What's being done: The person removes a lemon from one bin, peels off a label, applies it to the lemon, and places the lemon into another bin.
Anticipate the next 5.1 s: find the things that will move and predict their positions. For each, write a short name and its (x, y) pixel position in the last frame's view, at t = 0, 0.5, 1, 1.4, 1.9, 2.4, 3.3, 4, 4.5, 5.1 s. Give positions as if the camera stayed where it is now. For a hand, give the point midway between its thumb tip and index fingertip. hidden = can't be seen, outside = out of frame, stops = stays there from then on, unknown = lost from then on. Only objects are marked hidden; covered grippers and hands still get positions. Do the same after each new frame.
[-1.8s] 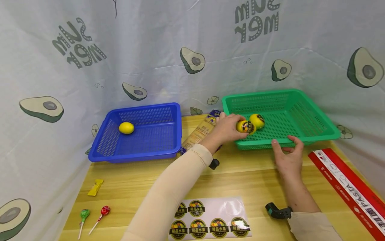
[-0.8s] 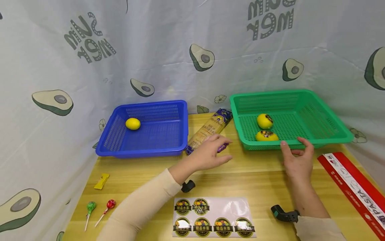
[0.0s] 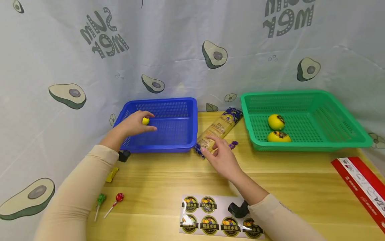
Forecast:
yellow lemon: (144, 120) (142, 120) (143, 120) (144, 120) (146, 118) (147, 112) (156, 140) (205, 179) (222, 176) (220, 177)
left hand: (162, 123) (154, 117) (153, 118) (153, 119) (153, 117) (156, 112) (168, 138) (216, 180) (235, 179) (232, 179)
right hand: (211, 143) (195, 134) (196, 134) (196, 135) (196, 135) (196, 134) (200, 130) (232, 180) (232, 210) (234, 208)

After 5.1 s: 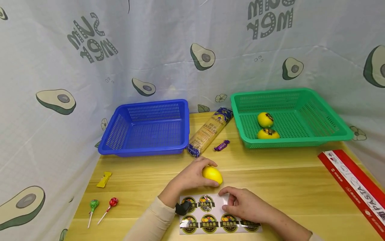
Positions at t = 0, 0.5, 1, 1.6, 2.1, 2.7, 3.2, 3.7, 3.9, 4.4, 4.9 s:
round black and gold fruit label: (206, 203) (209, 202) (209, 202) (210, 202) (211, 198) (211, 184) (210, 173) stops
left hand: (225, 177) (207, 196) (208, 205) (207, 205) (207, 205) (214, 188) (213, 181) (212, 177) stops
right hand: (227, 205) (227, 204) (216, 203) (217, 203) (221, 195) (223, 189) (223, 172) (221, 168) stops

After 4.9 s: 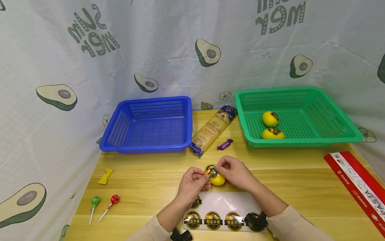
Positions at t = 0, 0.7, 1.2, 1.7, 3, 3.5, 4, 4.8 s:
yellow lemon: (215, 175) (217, 151) (218, 155) (210, 160) (217, 157) (212, 156) (214, 160) (224, 155)
round black and gold fruit label: (212, 171) (216, 152) (218, 157) (209, 165) (218, 156) (215, 155) (213, 160) (222, 154)
left hand: (215, 176) (222, 149) (223, 152) (228, 158) (224, 152) (219, 154) (221, 159) (233, 154)
right hand: (225, 169) (229, 147) (227, 146) (222, 153) (229, 145) (247, 148) (298, 140) (308, 137)

